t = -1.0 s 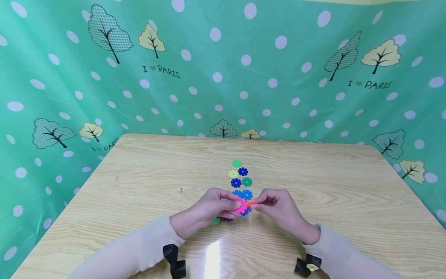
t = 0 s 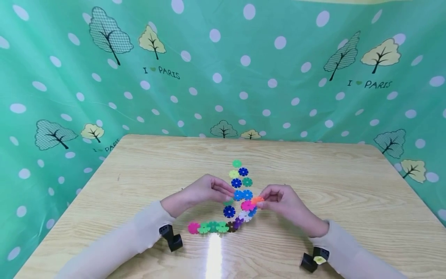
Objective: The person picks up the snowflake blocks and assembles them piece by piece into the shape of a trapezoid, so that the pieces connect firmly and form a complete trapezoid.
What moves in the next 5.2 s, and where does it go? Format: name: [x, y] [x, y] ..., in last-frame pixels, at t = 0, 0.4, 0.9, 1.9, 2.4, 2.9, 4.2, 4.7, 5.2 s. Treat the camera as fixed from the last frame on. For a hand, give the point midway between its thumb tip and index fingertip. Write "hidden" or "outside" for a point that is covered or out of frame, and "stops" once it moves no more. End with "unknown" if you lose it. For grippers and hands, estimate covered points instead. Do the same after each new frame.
light green snowflake block: [229, 201] [227, 200] [226, 197] [221, 199] [222, 189] [235, 204] [239, 203] stops
left hand: [229, 198] [226, 202] [224, 198] [220, 198] [219, 192] [231, 207] [236, 206] stops
right hand: [256, 204] [256, 205] [257, 205] [257, 205] [257, 204] [257, 206] [255, 204] [250, 203] [247, 207]

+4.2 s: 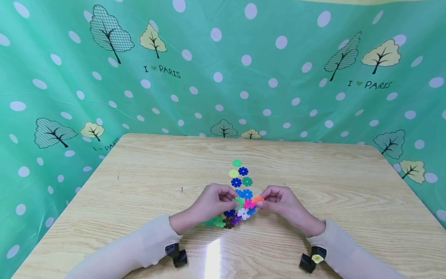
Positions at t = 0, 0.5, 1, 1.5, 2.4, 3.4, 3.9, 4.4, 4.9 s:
multicolored snowflake block chain: [236, 219] [239, 221] [238, 221] [237, 221] [244, 230] [254, 231] stops
light green snowflake block: [240, 202] [240, 202] [241, 202] [242, 203] [245, 209] [254, 211] stops
dark blue snowflake block: [229, 213] [229, 213] [229, 213] [229, 213] [229, 213] [229, 210] [227, 209] [222, 204] [226, 201]
left hand: [237, 205] [237, 204] [238, 204] [240, 204] [232, 201] [229, 212] [229, 212] [222, 209] [228, 205]
right hand: [255, 204] [250, 203] [247, 207] [248, 208] [251, 212] stops

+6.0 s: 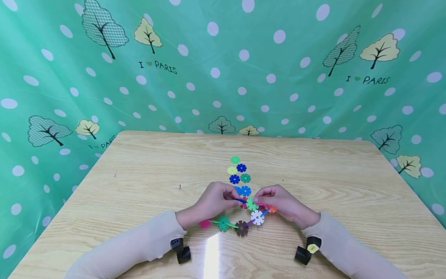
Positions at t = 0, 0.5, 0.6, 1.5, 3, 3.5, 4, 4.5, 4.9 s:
light green snowflake block: [252, 204] [253, 203] [253, 203] [253, 203] [256, 207] [259, 206] stops
dark blue snowflake block: [240, 200] [242, 200] [242, 200] [245, 200] [247, 203] stops
left hand: [239, 206] [239, 205] [239, 204] [244, 204] [233, 191] [235, 191] [231, 193] [228, 192] [231, 199]

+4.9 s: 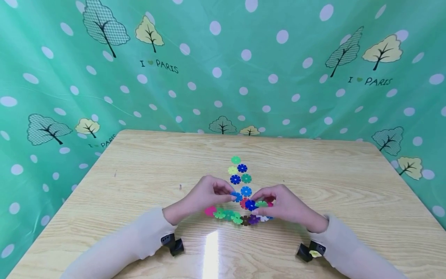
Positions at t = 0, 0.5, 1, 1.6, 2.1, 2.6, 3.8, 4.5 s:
multicolored snowflake block chain: [254, 219] [254, 218] [255, 217] [256, 220] [254, 220] [254, 225] [259, 232] [258, 231]
light green snowflake block: [261, 205] [263, 203] [262, 203] [263, 203] [262, 205] [264, 207] [269, 218] [269, 216]
dark blue snowflake block: [251, 205] [251, 203] [252, 203] [254, 203] [253, 206] [255, 208] [262, 216] [262, 214]
light blue snowflake block: [236, 196] [240, 201] [243, 200] [246, 200] [246, 204] [248, 205] [254, 212] [253, 210]
left hand: [233, 200] [237, 205] [240, 204] [242, 204] [242, 207] [244, 208] [229, 178] [230, 170]

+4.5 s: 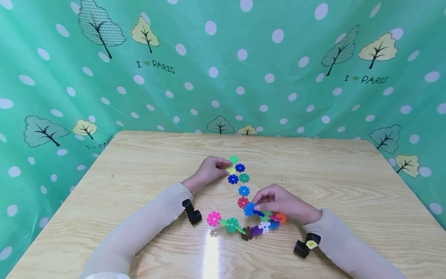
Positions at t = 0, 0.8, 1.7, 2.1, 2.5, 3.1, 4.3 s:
multicolored snowflake block chain: [256, 230] [254, 227] [252, 224] [250, 223] [250, 222] [253, 219] [263, 220]
pink snowflake block: [275, 218] [273, 217] [274, 217] [271, 221] [271, 222] [273, 223] [285, 219]
yellow snowflake block: [231, 169] [221, 174] [230, 193] [233, 202] [234, 202] [237, 204] [246, 207]
left hand: [228, 170] [219, 175] [227, 191] [231, 199] [232, 200] [235, 200] [228, 186]

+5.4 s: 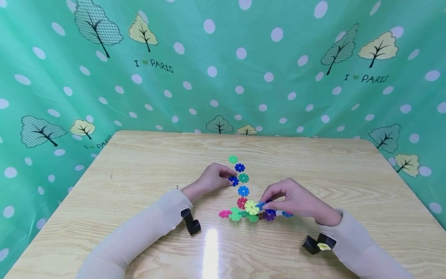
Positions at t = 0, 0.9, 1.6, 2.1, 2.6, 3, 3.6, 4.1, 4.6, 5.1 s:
light blue snowflake block: [261, 205] [260, 201] [261, 199] [261, 199] [260, 200] [264, 199] stops
yellow snowflake block: [252, 207] [251, 202] [252, 199] [253, 198] [251, 199] [253, 199] [254, 198] [254, 197] [258, 199] hidden
dark blue snowflake block: [233, 181] [225, 182] [237, 193] [240, 193] [242, 192] [244, 193] [247, 192] [248, 192] [251, 195] [251, 195]
left hand: [231, 181] [224, 186] [236, 197] [240, 197] [242, 196] [244, 196] [245, 195] [247, 196] [243, 189] [229, 162]
right hand: [260, 207] [258, 202] [258, 198] [258, 198] [256, 197] [248, 202] [249, 200] [248, 200] [253, 201] [254, 199]

